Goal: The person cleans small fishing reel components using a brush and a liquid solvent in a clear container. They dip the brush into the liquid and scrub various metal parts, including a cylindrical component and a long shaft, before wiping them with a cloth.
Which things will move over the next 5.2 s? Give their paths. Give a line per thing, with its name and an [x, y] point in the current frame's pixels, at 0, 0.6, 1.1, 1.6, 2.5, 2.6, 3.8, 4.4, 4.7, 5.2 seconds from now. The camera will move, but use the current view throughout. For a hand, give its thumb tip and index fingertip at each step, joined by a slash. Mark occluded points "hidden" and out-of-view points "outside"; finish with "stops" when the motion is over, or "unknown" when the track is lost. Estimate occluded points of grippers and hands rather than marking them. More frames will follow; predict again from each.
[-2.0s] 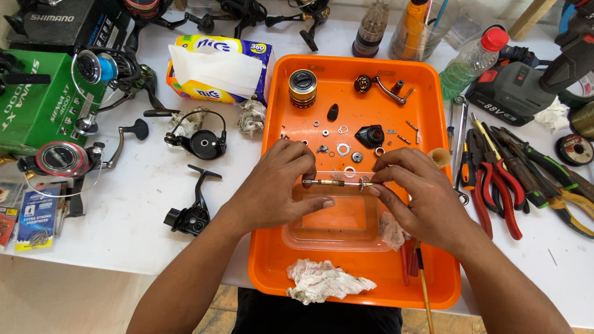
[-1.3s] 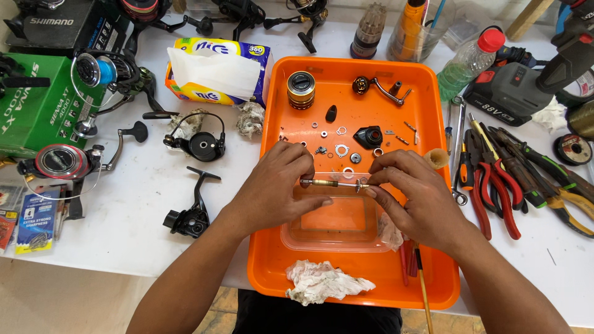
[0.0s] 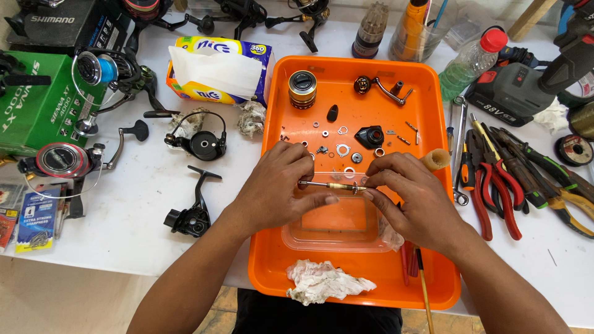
brass cylindrical pinion gear: [339, 186] [342, 190] [334, 188] [337, 185] [341, 184] [339, 181] [331, 179] [337, 181] [336, 181] [327, 182]
left hand: [335, 198]/[302, 187] [334, 192]/[302, 191] [334, 200]/[330, 189] [326, 184]/[317, 186] [331, 185]/[297, 189] [330, 190]/[300, 187] [324, 189]/[300, 187] [335, 195]/[299, 188] [332, 196]/[299, 186] [336, 192]/[300, 189]

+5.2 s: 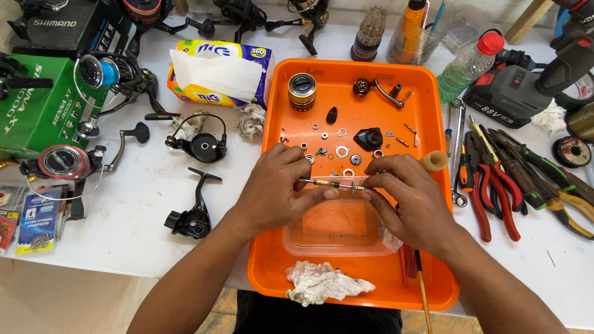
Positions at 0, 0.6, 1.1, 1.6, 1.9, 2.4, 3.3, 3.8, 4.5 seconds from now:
long metal reel shaft: [340, 186] [341, 181] [340, 183] [362, 177] [394, 163] [369, 181] [376, 181] [376, 178] [372, 183]
brass cylindrical pinion gear: [327, 184] [335, 180] [336, 183] [327, 180] [324, 180] [323, 184] [321, 184] [313, 182] [325, 184]
left hand: [335, 194]/[299, 191] [324, 197]/[301, 185] [330, 199]/[303, 187] [328, 185]/[326, 181] [327, 182]/[328, 176] [331, 192]/[326, 182] [330, 191]/[325, 182] [317, 183]/[316, 178] [327, 184]/[321, 181]
right hand: [364, 187]/[364, 185] [366, 186]/[365, 184] [364, 187]/[365, 185] [387, 175]/[388, 175] [439, 163]/[431, 162] [404, 178]/[405, 183] [412, 174]/[411, 183] [415, 172]/[409, 177] [410, 177]/[409, 183]

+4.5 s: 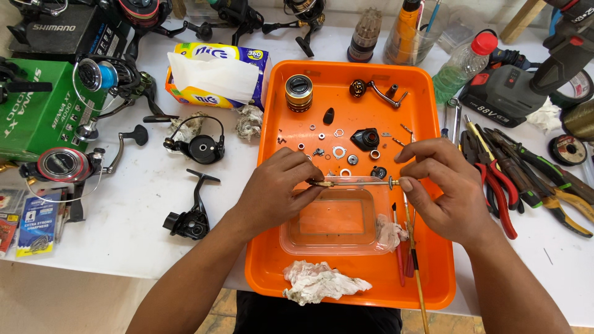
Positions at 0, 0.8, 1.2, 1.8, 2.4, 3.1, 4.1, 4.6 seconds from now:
long metal reel shaft: [368, 183] [342, 193] [338, 197] [350, 195] [351, 195] [355, 193] [391, 186] [395, 183]
brass cylindrical pinion gear: [322, 184] [333, 193] [334, 197] [334, 198] [334, 199] [336, 198] [332, 198] [331, 196]
left hand: [324, 184]/[318, 181] [335, 196]/[334, 191] [336, 200]/[335, 195] [336, 201]/[333, 197] [336, 200]/[332, 199] [334, 198]/[334, 198] [333, 194]/[335, 190] [332, 192]/[332, 190]
right hand: [406, 176]/[406, 182] [365, 191]/[372, 200] [358, 199]/[359, 194] [380, 187]/[376, 186] [373, 190]/[371, 183] [381, 188]/[375, 184] [419, 184]/[410, 174] [423, 177]/[413, 168]

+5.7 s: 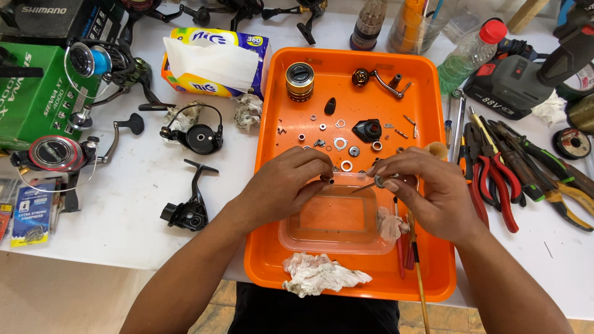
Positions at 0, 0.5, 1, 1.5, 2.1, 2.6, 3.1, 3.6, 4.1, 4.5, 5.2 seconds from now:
long metal reel shaft: [373, 184] [377, 183] [389, 180] [421, 171] [403, 161] [335, 121] [294, 114] [296, 122] stops
brass cylindrical pinion gear: [328, 180] [329, 178] [329, 181] [327, 186] [322, 178] [287, 131] [274, 127] [281, 132] [290, 136] [295, 140] [305, 147]
clear plastic container: [336, 214] [336, 214] [336, 214] [336, 214] [336, 214] [336, 214] [336, 214] [336, 214] [336, 214] [336, 214] [328, 227]
left hand: [329, 182]/[329, 179] [328, 178]/[329, 177] [328, 183]/[329, 180] [328, 186]/[325, 184] [324, 179]/[322, 176] [294, 138]/[290, 129] [281, 132]/[275, 126] [287, 133]/[284, 128] [293, 141]/[293, 133] [296, 143]/[296, 137] [306, 150]/[303, 147]
right hand: [385, 178]/[378, 175] [388, 176]/[384, 171] [406, 169]/[403, 162] [436, 148]/[433, 144] [415, 147]/[411, 144] [343, 94]/[346, 86] [300, 96]/[304, 103] [303, 104]/[313, 112] [315, 104]/[328, 102] [374, 155]/[370, 142] [334, 267]/[307, 254]

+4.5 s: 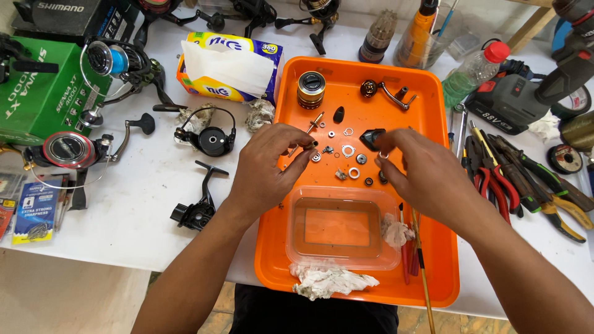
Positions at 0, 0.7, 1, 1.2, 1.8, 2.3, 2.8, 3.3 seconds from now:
brass cylindrical pinion gear: [312, 145] [321, 152] stops
large crumpled white tissue: [329, 281] [329, 281] [329, 281] [329, 281] [298, 265] [311, 278] [328, 288] [302, 281]
left hand: [312, 148]/[313, 142] [322, 156]/[319, 152] stops
right hand: [384, 163]/[381, 151] [344, 271]/[317, 257] [349, 265]/[331, 260] [338, 287]/[320, 274] [305, 276]/[300, 272] [315, 280]/[318, 276] [338, 270]/[330, 269] [308, 283]/[315, 270]

